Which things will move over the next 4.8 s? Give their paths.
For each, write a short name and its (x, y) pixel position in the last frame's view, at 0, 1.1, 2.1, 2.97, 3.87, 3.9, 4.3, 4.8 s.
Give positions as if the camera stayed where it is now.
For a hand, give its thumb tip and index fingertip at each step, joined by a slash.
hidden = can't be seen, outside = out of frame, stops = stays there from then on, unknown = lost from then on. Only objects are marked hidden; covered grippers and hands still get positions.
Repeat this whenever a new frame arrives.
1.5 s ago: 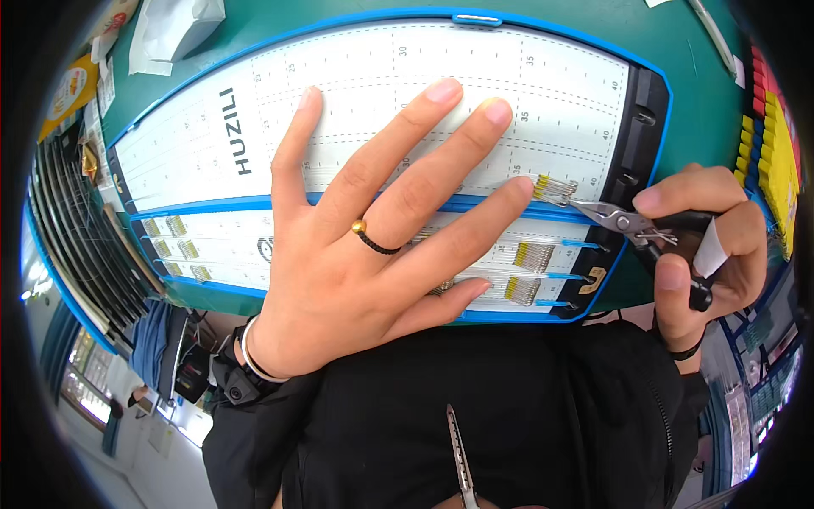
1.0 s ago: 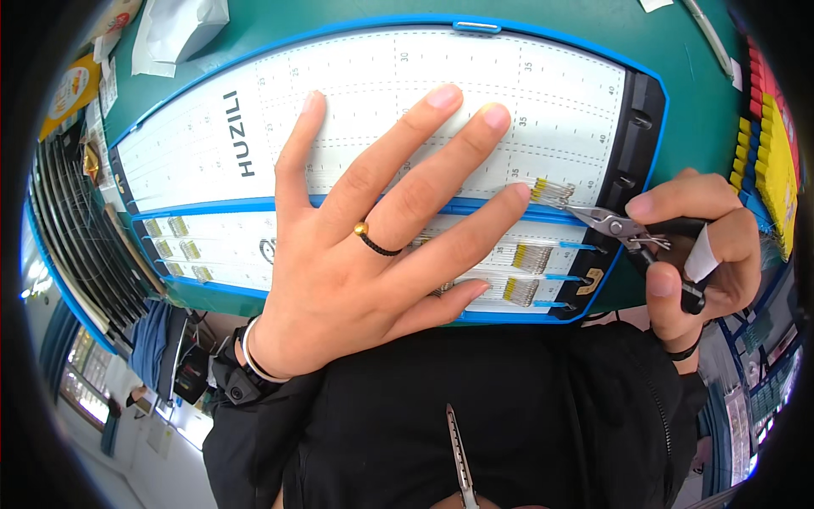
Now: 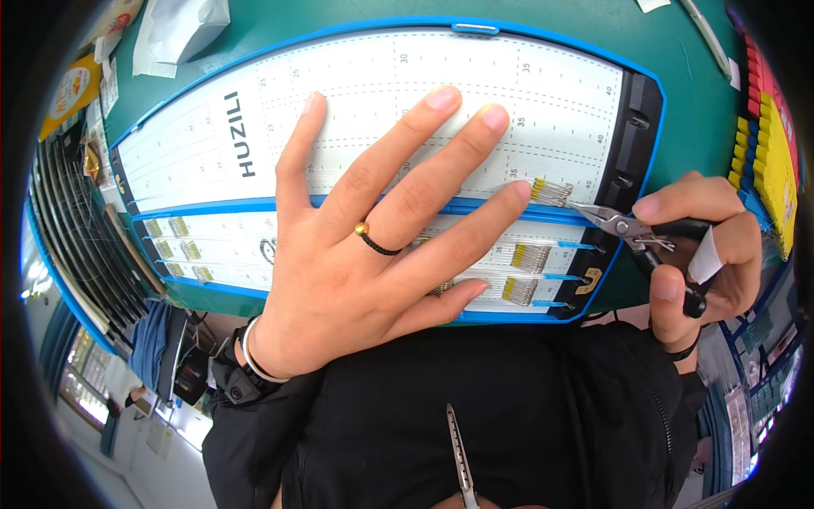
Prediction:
right hand: (644, 286)/(692, 258) (672, 262)/(699, 255) (673, 253)/(695, 255) (657, 252)/(692, 258) stops

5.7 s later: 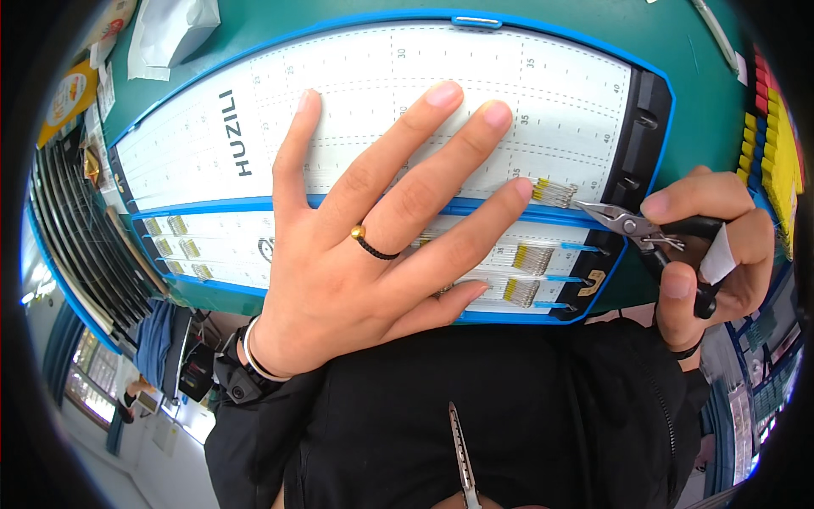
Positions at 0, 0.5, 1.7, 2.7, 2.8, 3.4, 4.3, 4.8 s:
small black-handled pliers: (649, 234) (642, 229) (642, 235) (646, 235) (643, 229) (663, 261) (638, 235) (636, 250)
right hand: (658, 280)/(705, 260) (661, 244)/(699, 257) (643, 271)/(690, 265) (652, 283)/(696, 262) (655, 283)/(691, 247) (655, 268)/(672, 235) (632, 264)/(676, 265) (611, 238)/(651, 233)

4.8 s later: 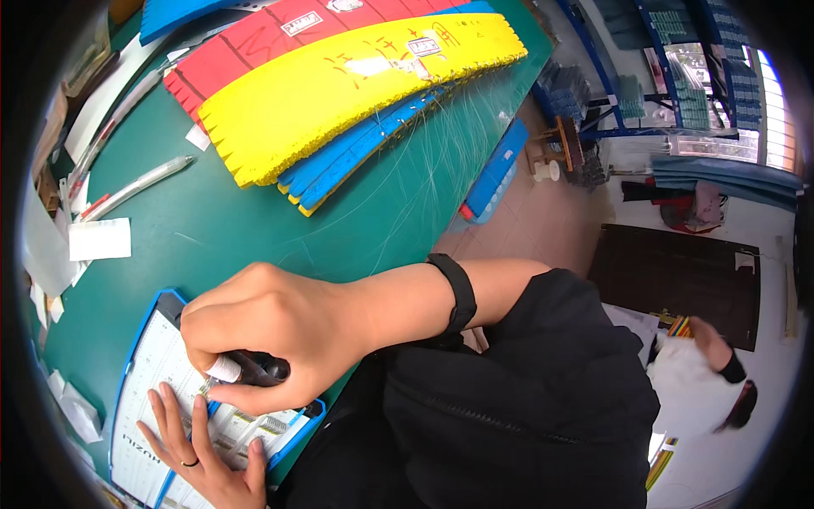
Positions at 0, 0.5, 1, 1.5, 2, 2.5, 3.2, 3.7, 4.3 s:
small black-handled pliers: (254, 368) (230, 354) (235, 350) (232, 354) (236, 352) stops
left hand: (262, 438)/(199, 396) (268, 433)/(213, 385) (275, 431)/(225, 382) (275, 433)/(223, 383) (273, 432)/(223, 384) (274, 432)/(227, 383) (269, 430)/(212, 387) stops
right hand: (230, 385)/(230, 366) (233, 354)/(245, 321) (235, 355)/(252, 327) (229, 366)/(251, 328) (233, 358)/(252, 330) (242, 347)/(257, 328) (231, 357)/(252, 329) (242, 376)/(256, 327) (244, 378)/(261, 327)

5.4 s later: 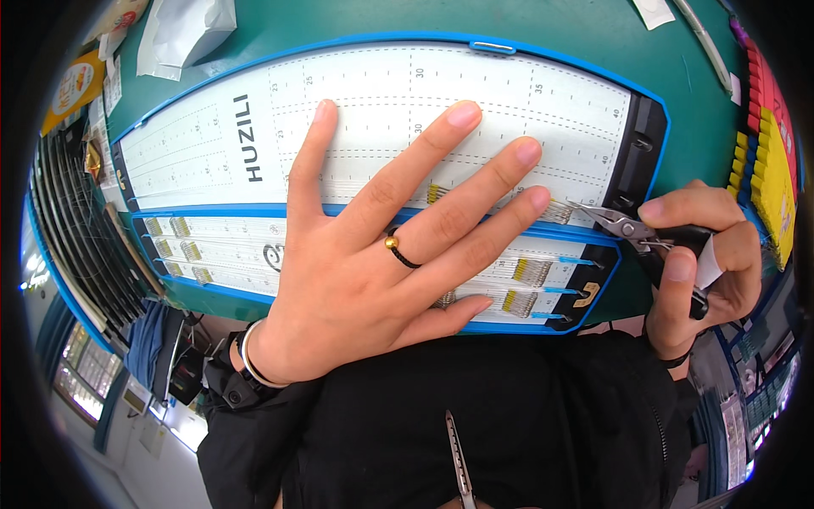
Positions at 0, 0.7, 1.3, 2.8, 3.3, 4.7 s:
left hand: (490, 298)/(509, 205) (485, 296)/(495, 194) (496, 296)/(501, 198) (382, 235)/(368, 132) (384, 233)/(372, 135) (99, 422)/(137, 388)
right hand: (671, 253)/(695, 261) (664, 249)/(695, 255) (647, 271)/(694, 262) (764, 224)/(774, 228) (775, 216)/(772, 213) unknown

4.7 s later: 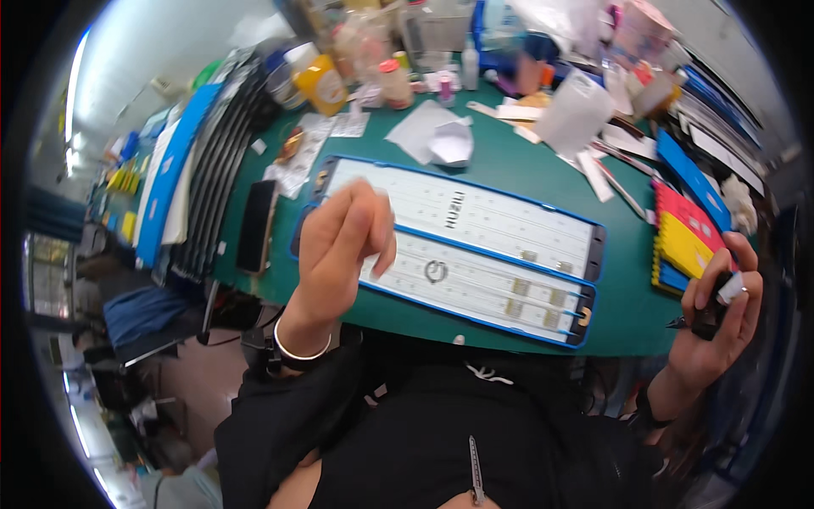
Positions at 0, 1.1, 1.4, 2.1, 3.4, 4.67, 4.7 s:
small black-handled pliers: (702, 319) hidden hidden hidden (548, 236) (588, 254) (585, 249)
left hand: (357, 204)/(379, 232) (319, 191)/(323, 180) (318, 182)/(318, 173) (306, 205)/(299, 189) (320, 197)/(309, 188) (496, 243)/(500, 207) (495, 244)/(499, 207)
right hand: (742, 294)/(719, 293) (548, 191)/(549, 202) (519, 208)/(525, 215) (513, 229)/(525, 243) (517, 231)/(523, 232) (586, 257)/(615, 228) (575, 258)/(612, 226)

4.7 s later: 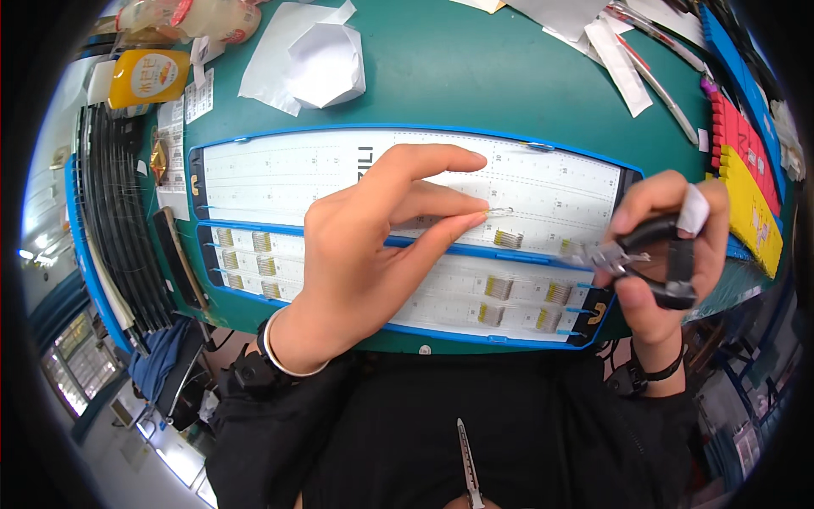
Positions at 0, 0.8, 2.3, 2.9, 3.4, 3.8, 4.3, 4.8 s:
small black-handled pliers: (628, 257) (599, 240) (575, 251) (578, 251) (600, 238) (642, 255) (643, 264) (639, 267)
fishing hook on thin line: (502, 211) (517, 226) (518, 233) (516, 230) hidden hidden hidden hidden
fishing hook on thin line: hidden hidden hidden (527, 59) (527, 59) (518, 60) (580, 248) (578, 257)
left hand: (466, 219)/(463, 161) (474, 250)/(433, 257) (494, 326)/(488, 234) (477, 313)/(472, 229) (447, 123)/(473, 62) (509, 57)/(501, 42) (538, 252)/(559, 251) (542, 254)/(564, 262)
right hand: (609, 288)/(678, 206) (606, 268)/(646, 242) (593, 259)/(623, 270) (598, 252)/(627, 268) (611, 240)/(644, 247) (648, 257)/(675, 262) (648, 279)/(680, 264) (640, 287)/(674, 265)

